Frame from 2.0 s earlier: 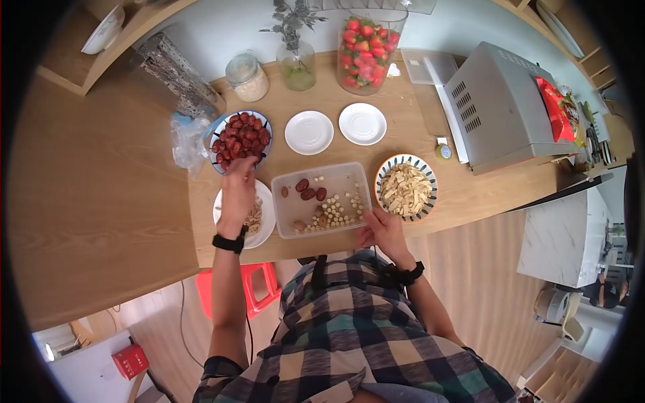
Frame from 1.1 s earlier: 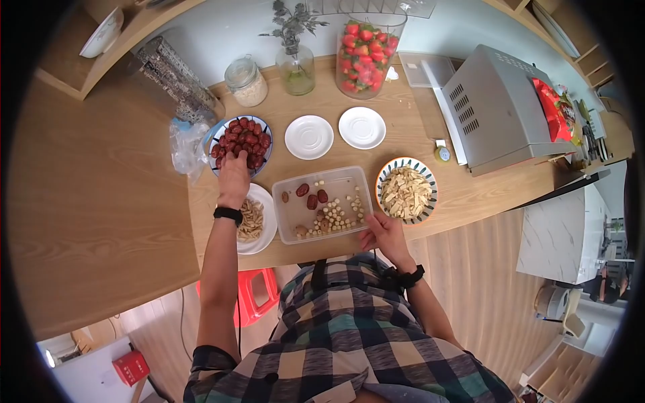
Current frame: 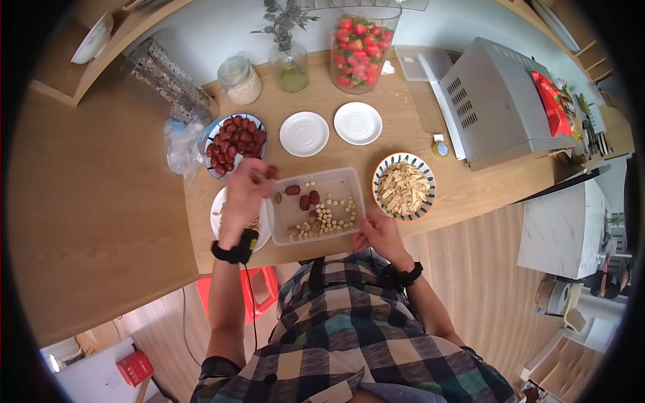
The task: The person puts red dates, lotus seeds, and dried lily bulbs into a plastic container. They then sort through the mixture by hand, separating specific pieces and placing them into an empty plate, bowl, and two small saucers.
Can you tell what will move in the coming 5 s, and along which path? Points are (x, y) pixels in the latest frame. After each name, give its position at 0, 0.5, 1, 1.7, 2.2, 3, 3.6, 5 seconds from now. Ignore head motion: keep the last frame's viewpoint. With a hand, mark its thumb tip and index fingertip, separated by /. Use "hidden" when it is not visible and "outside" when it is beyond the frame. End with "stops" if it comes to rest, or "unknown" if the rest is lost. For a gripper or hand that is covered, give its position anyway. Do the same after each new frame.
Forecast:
white plate: (241, 216) (241, 216) (242, 216) (235, 222) (245, 206) (294, 186) (222, 208) (238, 222)
a few red dates: (269, 172) (340, 195) stops
left hand: (272, 184)/(268, 174) (243, 209)/(238, 203) (226, 242)/(229, 242) (221, 248)/(223, 244) (219, 236)/(223, 229) (263, 211)/(266, 206) (214, 243)/(218, 243) (233, 249)/(237, 264)
right hand: (360, 219)/(355, 218) (360, 218)/(356, 222) (362, 219)/(357, 223) (364, 221)/(360, 228) (363, 220)/(361, 230) (362, 220)/(362, 231) (362, 220)/(360, 231) (416, 211)/(408, 211)

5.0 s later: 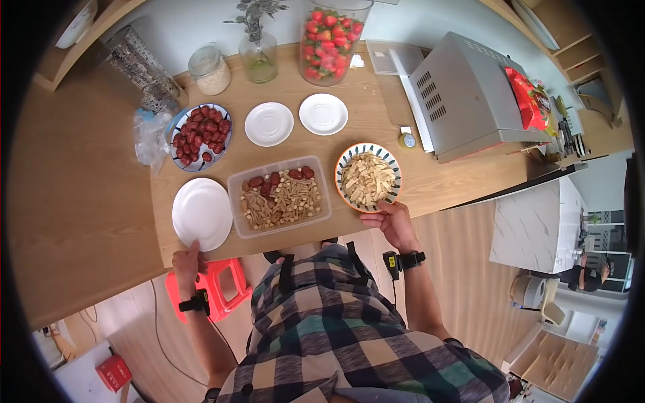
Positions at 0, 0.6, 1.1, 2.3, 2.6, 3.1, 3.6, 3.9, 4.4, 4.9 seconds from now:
blue-striped bowl with orange rim: (368, 177) (351, 150) (293, 172) (292, 167) (361, 148) (375, 177) (376, 175) (376, 175) (376, 168) (309, 155)
left hand: (196, 241)/(201, 257) (240, 225)/(247, 235) (241, 227)/(248, 238) (242, 226)/(250, 234) (243, 226)/(250, 233) (243, 218)/(248, 227) (245, 216)/(250, 223) (245, 215)/(251, 217) (246, 215)/(250, 218) (231, 216)/(228, 212)
right hand: (381, 201)/(372, 202) (375, 181)/(367, 180) (323, 187)/(315, 180) (335, 176)/(331, 152) (384, 173)/(376, 169) (395, 201)/(390, 201) (394, 197)/(388, 198) (394, 197)/(388, 199) (394, 193)/(386, 194) (349, 167)/(348, 150)

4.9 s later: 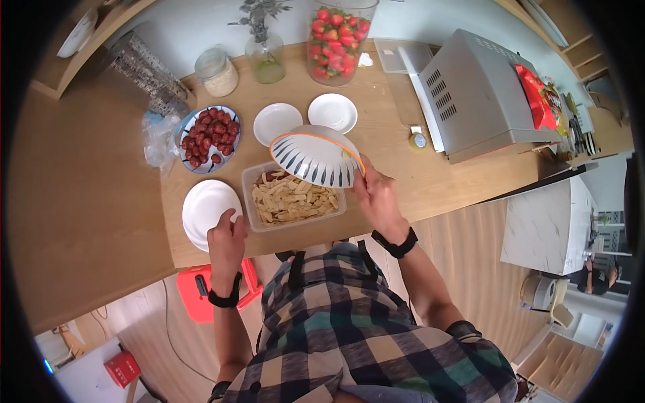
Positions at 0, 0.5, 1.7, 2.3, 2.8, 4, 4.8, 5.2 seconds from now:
clear plastic container: (294, 193) (294, 193) (294, 193) (299, 182) (300, 175) (291, 177) (292, 190) (293, 189)
blue-striped bowl with orange rim: (317, 157) (293, 166) (384, 177) stops
left hand: (241, 218)/(237, 214) (309, 196)/(325, 172) (255, 217)/(257, 219) (253, 210)/(262, 211) (247, 206)/(251, 193) (243, 207)/(248, 195) (256, 215)/(261, 215) (211, 238)/(207, 232)
right hand: (358, 169)/(357, 152) (335, 179)/(330, 163) (403, 200)/(398, 201) (393, 193)/(385, 202) (351, 181)/(351, 184) (349, 187)/(353, 196) (340, 194)/(347, 200) (380, 185)/(380, 187)

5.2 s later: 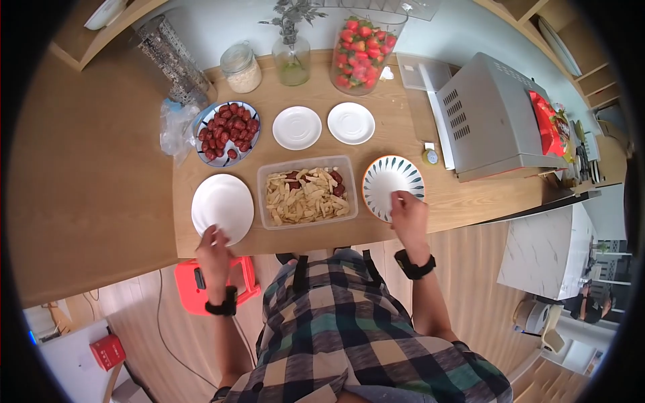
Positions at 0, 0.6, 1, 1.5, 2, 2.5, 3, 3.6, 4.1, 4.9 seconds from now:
left hand: (220, 232)/(217, 226) (207, 236)/(213, 231) (210, 235)/(215, 233) (210, 199)/(219, 190) (272, 159)/(287, 144) (271, 157)/(278, 148) (245, 174)/(246, 161) (264, 209)/(267, 215) (207, 236)/(203, 237) (223, 229)/(216, 222)
right hand: (392, 196)/(392, 198) (412, 204)/(408, 205) (417, 202)/(416, 208) (383, 144)/(376, 134) (361, 149)/(356, 145) (353, 153)/(350, 147) (393, 148)/(395, 132) (416, 199)/(411, 187) (429, 203)/(424, 208) (330, 210)/(320, 192)

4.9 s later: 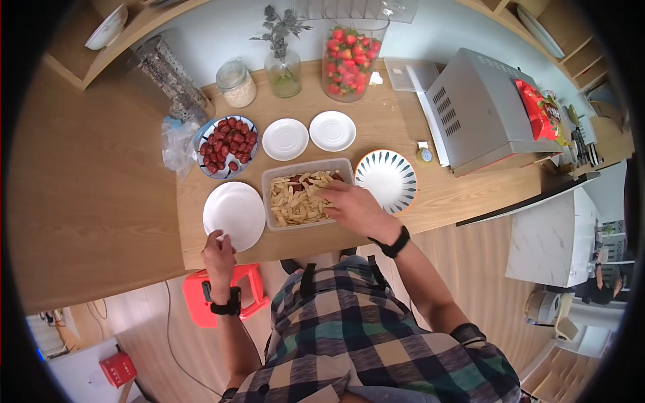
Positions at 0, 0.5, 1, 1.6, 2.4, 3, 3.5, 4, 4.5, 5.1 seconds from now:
handful of pale dried slices: hidden (310, 193) (317, 189) (375, 171) (380, 181) stops
pinch of pale dried slices: hidden hidden hidden hidden hidden hidden (295, 197) (280, 201) (365, 169) (382, 177)
left hand: (227, 237)/(221, 232) (273, 218)/(270, 223) (273, 218)/(272, 226) (272, 218)/(272, 222) (272, 218)/(273, 222) (282, 211)/(283, 191) (292, 214)/(301, 208) (288, 202)/(289, 195) (371, 174)/(373, 167) (333, 181)/(339, 169)
right hand: (329, 211)/(319, 195) (317, 210)/(308, 198) (315, 200)/(313, 194) (369, 177)/(370, 178) (385, 181)/(384, 175) (352, 191)/(352, 178) (352, 193)/(356, 180) (356, 198)/(360, 198) (361, 219)/(358, 227) (355, 221)/(353, 222)

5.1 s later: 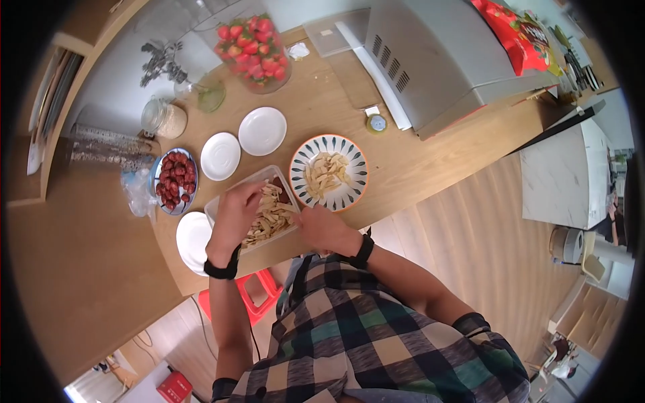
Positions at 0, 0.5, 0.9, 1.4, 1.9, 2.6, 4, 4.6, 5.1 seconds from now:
clear plastic container: (254, 210) (248, 213) (242, 217) (244, 216) (248, 211) (245, 216) stops
a few red dates: hidden hidden hidden hidden hidden (233, 215) (240, 217) (195, 215) (173, 199)
pinch of pale dried slices: hidden (233, 215) (221, 225) (211, 220) (303, 166) (310, 174) hidden hidden hidden
left hand: (258, 198)/(262, 182) (243, 235)/(244, 224) (227, 228)/(227, 222) (214, 222)/(216, 216) (303, 171)/(307, 168) (230, 222)/(232, 210) (248, 230)/(241, 212) (204, 221)/(189, 206) (176, 194)/(171, 193)
right hand: (301, 227)/(303, 226) (293, 220)/(298, 231) (289, 214)/(300, 239) (288, 212)/(301, 238) stops

